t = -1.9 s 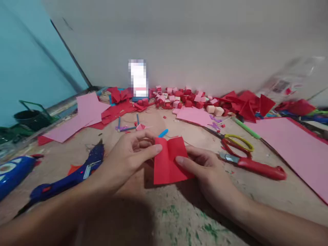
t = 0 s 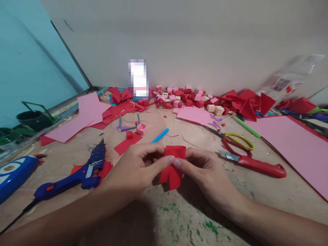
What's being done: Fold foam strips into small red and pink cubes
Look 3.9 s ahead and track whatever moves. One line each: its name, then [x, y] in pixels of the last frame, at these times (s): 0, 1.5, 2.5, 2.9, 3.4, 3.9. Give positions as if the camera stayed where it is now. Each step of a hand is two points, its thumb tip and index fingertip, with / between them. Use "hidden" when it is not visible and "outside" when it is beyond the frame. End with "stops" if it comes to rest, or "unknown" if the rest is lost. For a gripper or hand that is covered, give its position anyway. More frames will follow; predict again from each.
red paper square: [173, 167] [173, 167] [179, 159] [177, 160] [177, 161] [177, 158]
left hand: [174, 157]/[172, 168] [172, 154]/[173, 166] [175, 164]/[171, 173] [174, 161]/[167, 179] [176, 165]/[166, 182] [176, 162]/[167, 179]
right hand: [173, 160]/[172, 166] [171, 162]/[170, 167] [176, 151]/[176, 159] [177, 151]/[177, 162] [181, 147]/[189, 162] [187, 144]/[188, 163]

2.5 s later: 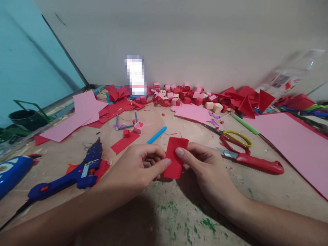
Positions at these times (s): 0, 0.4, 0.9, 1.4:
left hand: [172, 162]/[168, 172] [172, 159]/[165, 177] [174, 164]/[163, 181] [173, 160]/[164, 178]
right hand: [173, 149]/[173, 158] [174, 149]/[174, 160] [178, 145]/[186, 161] [183, 142]/[185, 161]

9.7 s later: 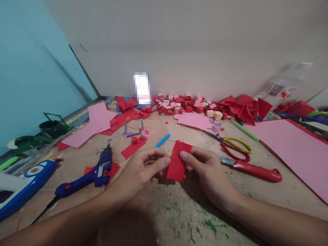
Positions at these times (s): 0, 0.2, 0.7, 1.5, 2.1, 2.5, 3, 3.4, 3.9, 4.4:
red paper square: [179, 161] [179, 158] [177, 154] [172, 150] [171, 153] [168, 157] [173, 168] [169, 161] [167, 166] [170, 161]
left hand: [174, 160]/[172, 165] [175, 168]/[172, 178] [175, 168]/[170, 185] [172, 160]/[166, 179] [168, 150]/[166, 152] [170, 156]/[167, 168] [176, 168]/[171, 179] [171, 160]/[169, 171] [177, 166]/[171, 170] [175, 161]/[172, 159]
right hand: [177, 151]/[178, 160] [177, 151]/[176, 162] [173, 157]/[177, 170] [168, 164]/[174, 178] [168, 167]/[175, 181] [168, 168]/[171, 178] [177, 155]/[181, 168] [174, 156]/[178, 160] [170, 168]/[161, 160] [174, 165]/[167, 162]

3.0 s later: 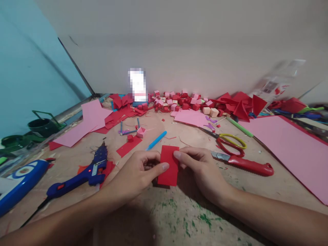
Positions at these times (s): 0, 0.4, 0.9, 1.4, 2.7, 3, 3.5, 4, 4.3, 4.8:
red paper square: [169, 165] [165, 158] [163, 163] [165, 158] [166, 160] [165, 163] [165, 167] [160, 162] stops
left hand: [171, 165]/[167, 176] [167, 157]/[165, 168] [172, 162]/[167, 167] [170, 157]/[168, 156] [153, 142]/[159, 149] [161, 152]/[162, 151] [163, 153]/[163, 160] [157, 147]/[155, 156] [160, 147]/[158, 153] [161, 146]/[159, 146]
right hand: [172, 151]/[176, 165] [169, 153]/[174, 157] [165, 165]/[157, 157] [169, 162]/[162, 159] [173, 155]/[168, 152] [180, 155]/[168, 151] [169, 158]/[166, 167] [168, 156]/[168, 166] [171, 154]/[168, 159] [169, 155]/[167, 151]

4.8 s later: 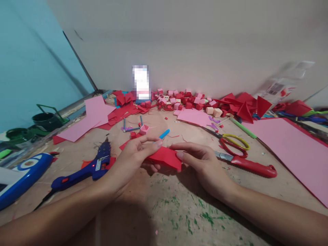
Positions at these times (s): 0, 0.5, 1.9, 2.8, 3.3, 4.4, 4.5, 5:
left hand: [165, 143]/[163, 143] [169, 145]/[170, 149] [166, 149]/[164, 150] [170, 158]/[171, 165] [170, 158]/[164, 169] [170, 157]/[165, 169] [170, 159]/[164, 170] [172, 160]/[166, 170]
right hand: [174, 153]/[171, 149] [181, 143]/[174, 145] [171, 153]/[165, 150] [167, 164]/[175, 165] [166, 167]/[169, 167] [169, 156]/[170, 162] [171, 155]/[171, 158] [170, 156]/[173, 162]

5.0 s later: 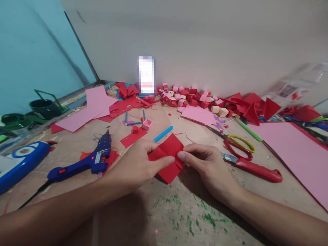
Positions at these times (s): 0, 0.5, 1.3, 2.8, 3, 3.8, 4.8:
red paper square: [168, 158] [169, 160] [164, 149] [169, 163] [168, 158] [156, 137] [171, 150]
left hand: [176, 158]/[169, 168] [175, 159]/[169, 169] [174, 147]/[172, 159] unknown
right hand: [175, 153]/[177, 160] [181, 146]/[186, 166] [173, 159]/[172, 171] [179, 150]/[186, 168] [178, 151]/[182, 168] [173, 155]/[173, 168] [195, 136]/[186, 150]

